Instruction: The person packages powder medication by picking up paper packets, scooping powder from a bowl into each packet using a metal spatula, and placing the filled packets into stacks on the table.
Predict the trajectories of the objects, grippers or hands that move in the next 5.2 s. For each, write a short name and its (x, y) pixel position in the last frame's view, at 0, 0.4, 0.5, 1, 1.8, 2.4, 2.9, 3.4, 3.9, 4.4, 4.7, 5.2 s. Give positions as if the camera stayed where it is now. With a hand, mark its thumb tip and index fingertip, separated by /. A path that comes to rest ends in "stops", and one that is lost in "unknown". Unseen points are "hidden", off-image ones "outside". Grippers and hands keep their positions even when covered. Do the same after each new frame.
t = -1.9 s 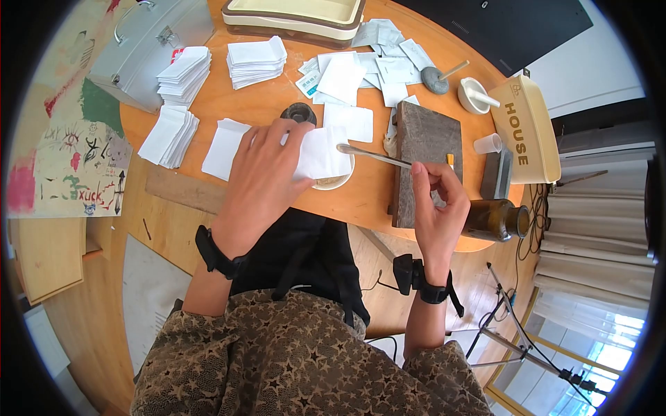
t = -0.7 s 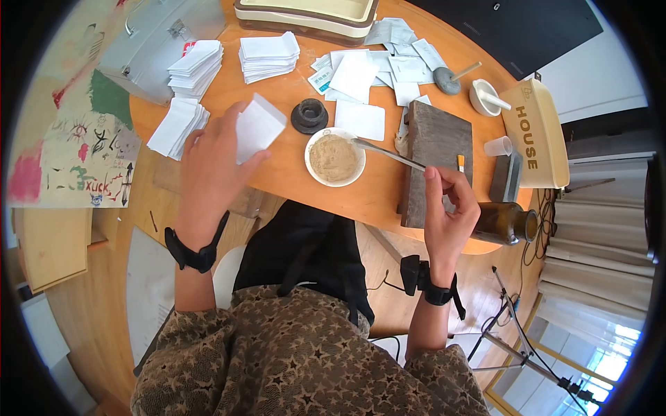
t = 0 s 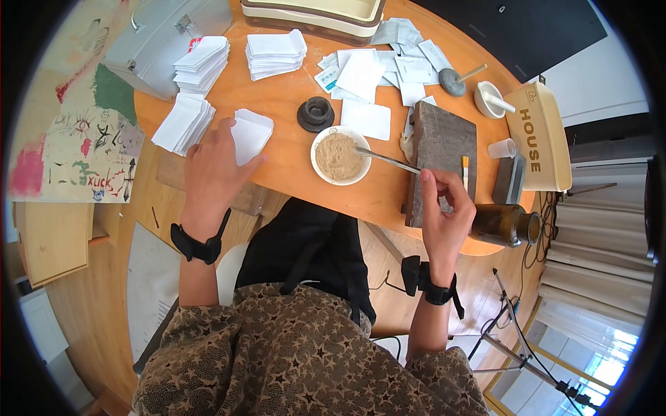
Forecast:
metal spatula: (393, 162) (392, 161) (390, 162) (387, 158) (386, 159) (384, 161) (386, 160) (383, 160) (395, 165) (396, 165) (398, 164) (414, 161)
white paper packet: (275, 45) (275, 45) (275, 45) (275, 45) (275, 45) (275, 45) (275, 45) (275, 45) (285, 44) (285, 41) (299, 47) (321, 140)
left hand: (256, 159)/(229, 121) (252, 166)/(231, 124) (254, 164)/(233, 120) (258, 154)/(235, 113) (257, 151)/(236, 109) (260, 147)/(241, 105) (261, 145)/(243, 103) (277, 62)/(271, 34) (275, 57)/(272, 31) (277, 53)/(275, 24) (289, 63)/(289, 26) (310, 161)/(313, 110)
right hand: (424, 174)/(427, 177) (423, 173)/(425, 176) (421, 172)/(422, 176) (414, 166)/(418, 171) (412, 166)/(415, 172) (411, 167)/(414, 172) (413, 167)/(416, 172) (413, 168)/(416, 173) (426, 173)/(427, 177) (426, 174)/(428, 179) (429, 174)/(430, 178) (448, 178)/(447, 183)

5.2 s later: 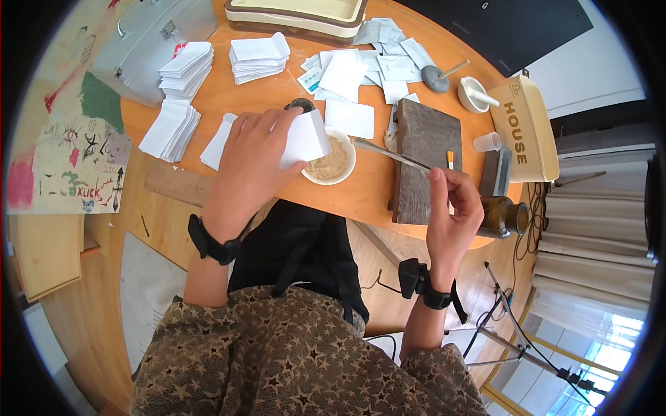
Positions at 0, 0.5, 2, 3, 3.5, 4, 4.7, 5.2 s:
metal spatula: (398, 157) (377, 159) (374, 167) (385, 133) (393, 164) (381, 168) (375, 168) (372, 168)
white paper packet: (304, 139) (317, 147) (343, 138) (234, 135) (237, 142) (242, 140) stops
left hand: (295, 161)/(297, 111) (304, 173)/(310, 118) (322, 168)/(336, 115) (239, 151)/(219, 100) (239, 156)/(222, 116) (248, 157)/(225, 117) (245, 159)/(229, 115) (252, 159)/(228, 110)
right hand: (432, 172)/(432, 177) (411, 170)/(413, 175) (390, 193)/(400, 192) (418, 150)/(416, 159) (421, 179)/(420, 184) (405, 179)/(406, 184) (393, 178)/(396, 184) (389, 178)/(392, 185)

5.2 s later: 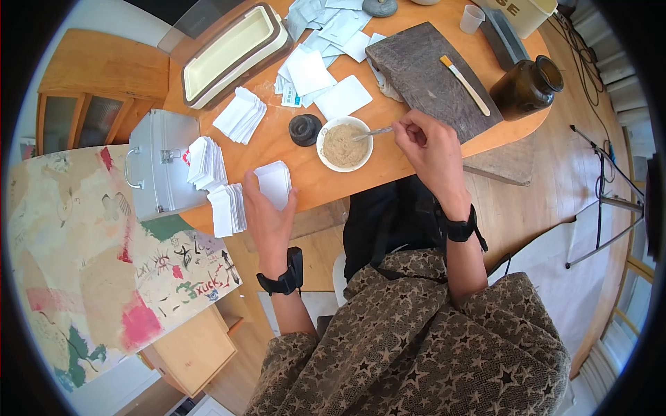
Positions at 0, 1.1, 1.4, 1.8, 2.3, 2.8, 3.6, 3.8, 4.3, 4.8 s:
metal spatula: (377, 132) (382, 133) (382, 131) (382, 132) (389, 125) (384, 131) (387, 134) (388, 135) (387, 127) (370, 125)
white paper packet: (238, 112) (237, 110) (238, 109) (229, 108) (292, 145) (327, 150) (340, 158) (341, 157) (342, 150) (338, 130)
left hand: (293, 189)/(249, 172) (242, 123)/(219, 101) (244, 121)/(222, 100) (235, 122)/(213, 100) (300, 166)/(272, 129) (332, 176)/(306, 132) (340, 183)/(319, 136) (338, 182)/(321, 134) (335, 173)/(326, 124) (342, 154)/(322, 107)
right hand: (396, 129)/(405, 131) (407, 128)/(414, 130) (409, 127)/(416, 129) (408, 126)/(416, 130) (417, 124)/(423, 128) (410, 129)/(418, 133) unknown

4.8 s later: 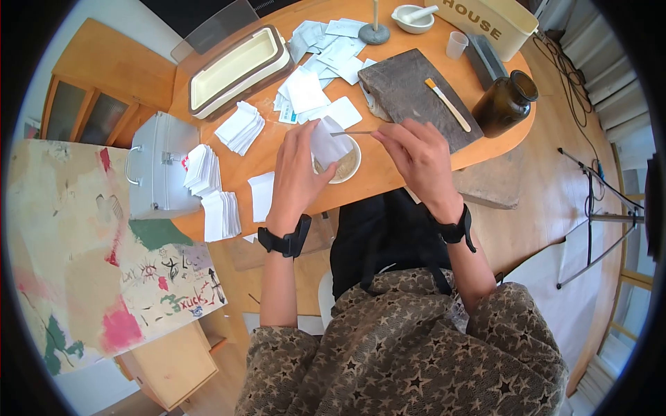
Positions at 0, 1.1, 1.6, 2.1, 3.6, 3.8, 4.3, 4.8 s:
white paper packet: (329, 142) (253, 215) (258, 200) (261, 192) (232, 201) stops
left hand: (332, 165)/(316, 120) (271, 208)/(236, 188) (275, 207)/(240, 189) (283, 207)/(245, 191) (271, 187)/(229, 169) (259, 171)/(224, 151) (243, 139)/(223, 122) (243, 138)/(225, 123)
right hand: (381, 137)/(385, 132) (400, 141)/(406, 137) (382, 129)/(387, 129) (376, 126)/(385, 128) (383, 117)/(390, 120) (382, 115)/(390, 119) (386, 124)/(393, 128) (390, 126)/(397, 129)

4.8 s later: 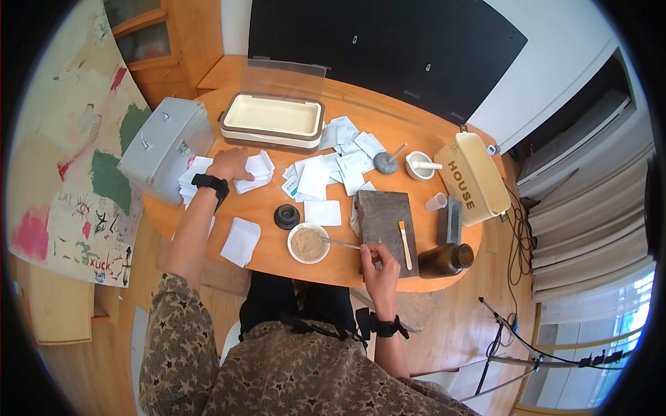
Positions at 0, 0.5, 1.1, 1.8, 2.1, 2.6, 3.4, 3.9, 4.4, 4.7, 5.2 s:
metal spatula: (344, 244) (342, 244) (337, 243) (333, 238) (336, 237) (338, 238) (338, 238) (338, 233) (349, 232) (347, 230) (342, 239)
white paper packet: (256, 166) (258, 162) (273, 217) (298, 233) (299, 234) (299, 233) (303, 230) (314, 222) (310, 224) (294, 218) (248, 234)
left hand: (250, 181)/(243, 158) (250, 180)/(244, 156) (265, 238)/(259, 203) (287, 252)/(284, 219) (287, 252)/(285, 218) (289, 251)/(287, 218) (295, 250)/(291, 213) (306, 242)/(305, 206) (307, 243)/(304, 205) (293, 237)/(284, 197) (253, 250)/(238, 216)

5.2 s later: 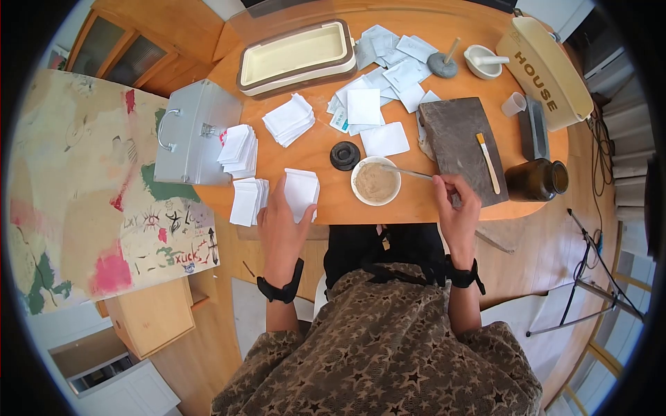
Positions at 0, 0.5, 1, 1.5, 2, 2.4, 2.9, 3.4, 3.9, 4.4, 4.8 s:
metal spatula: (410, 173) (405, 182) (401, 187) (403, 186) (406, 185) (406, 184) (407, 183) (408, 184) (409, 184) (410, 186) (419, 189)
left hand: (312, 208)/(284, 177) (309, 222)/(283, 195) (305, 226)/(296, 206) (320, 214)/(304, 202) (317, 212)/(297, 198) stops
right hand: (436, 179)/(440, 182) (430, 189)/(433, 191) (423, 192)/(428, 195) (423, 192)/(427, 195) (423, 189)/(428, 194) (422, 189)/(428, 195) (424, 188)/(429, 194) (425, 188)/(431, 194) (426, 189)/(431, 194) (429, 191)/(434, 195) (437, 193)/(442, 199)

